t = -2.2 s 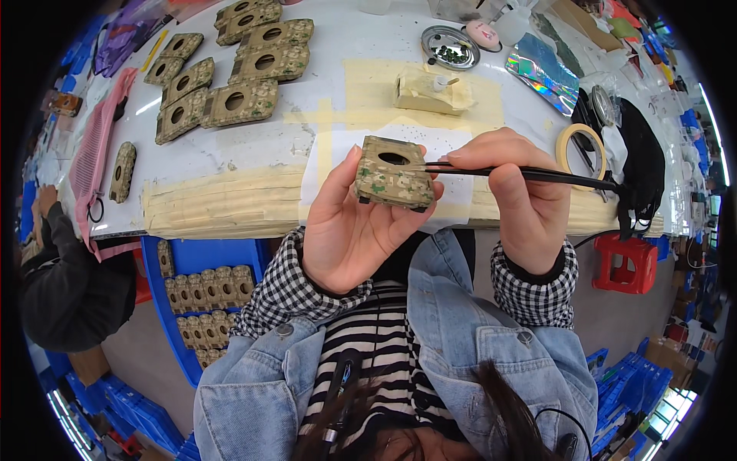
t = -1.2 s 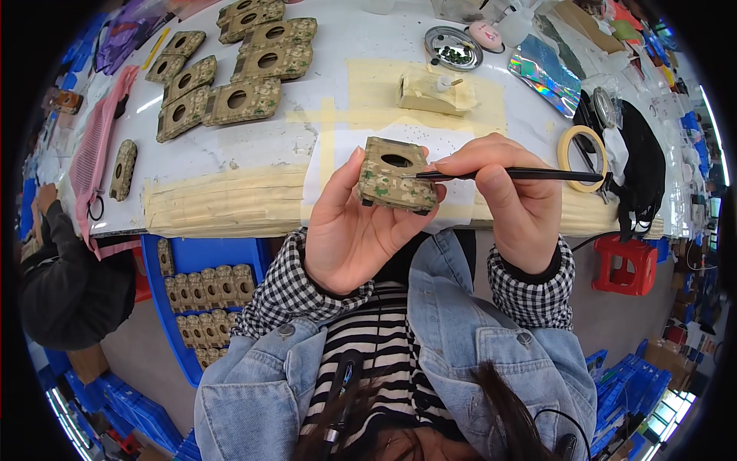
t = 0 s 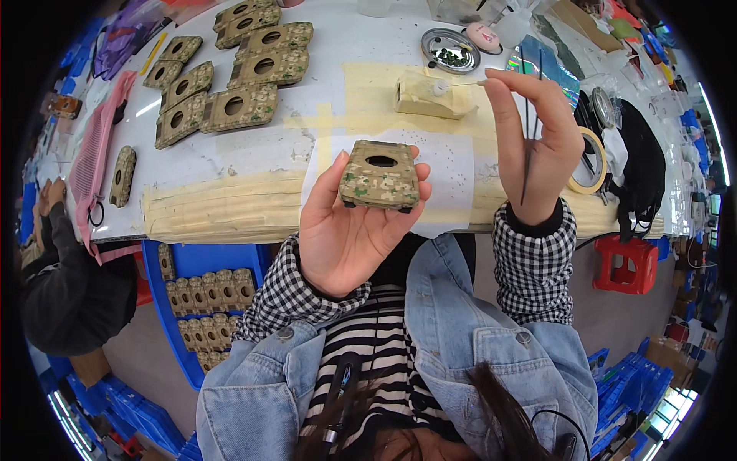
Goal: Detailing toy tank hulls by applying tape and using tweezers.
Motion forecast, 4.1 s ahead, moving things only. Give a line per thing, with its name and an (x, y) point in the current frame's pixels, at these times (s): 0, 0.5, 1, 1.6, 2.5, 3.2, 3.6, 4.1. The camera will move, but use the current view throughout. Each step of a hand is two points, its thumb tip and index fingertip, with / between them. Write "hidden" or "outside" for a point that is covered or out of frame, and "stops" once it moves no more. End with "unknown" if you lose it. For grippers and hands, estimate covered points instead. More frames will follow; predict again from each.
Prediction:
camouflage toy tank hull: (380, 175) (384, 176) (383, 177) (382, 178) (356, 163) (369, 157) (351, 173) (361, 186)
black tweezers: (529, 133) (507, 161) (505, 162) (530, 116) (547, 394) (561, 407) (564, 318) (543, 203)
thin glue applicator with taped handle: (476, 83) (453, 149) (448, 148) (479, 79) (435, 74) stops
right hand: (487, 88)/(495, 82) (463, 138)/(458, 135) (457, 139)/(454, 136) (491, 73)/(497, 73) outside/(568, 457) outside/(579, 457) (599, 408)/(575, 424) (565, 197)/(519, 188)

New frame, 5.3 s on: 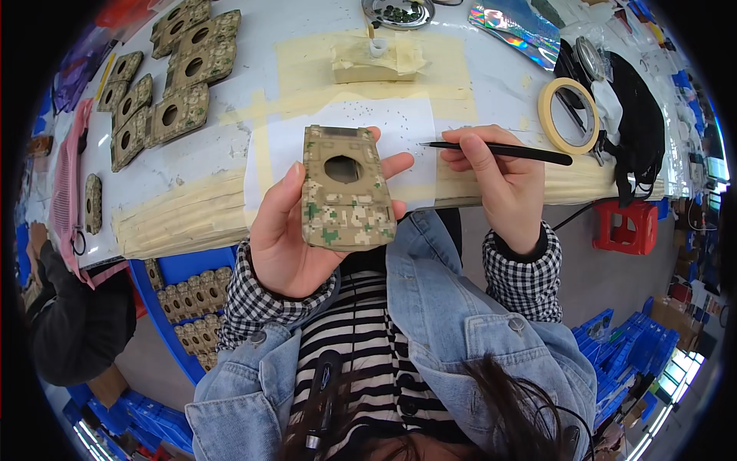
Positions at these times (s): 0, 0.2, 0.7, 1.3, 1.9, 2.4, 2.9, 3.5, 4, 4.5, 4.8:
camouflage toy tank hull: (346, 187) (346, 185) hidden hidden (348, 184) (337, 174) stops
black tweezers: (497, 150) (498, 149) (498, 149) (497, 149) (502, 145) (498, 171) (483, 174) (483, 182) (483, 186) stops
right hand: (466, 140)/(452, 135) (467, 137)/(454, 132) (466, 138)/(452, 136) (467, 138)/(452, 135) (475, 132)/(457, 130) (460, 169)/(429, 161) (429, 175)/(396, 173) (418, 188)/(398, 176) (417, 195)/(397, 179) (417, 201)/(398, 180) (418, 201)/(399, 180)

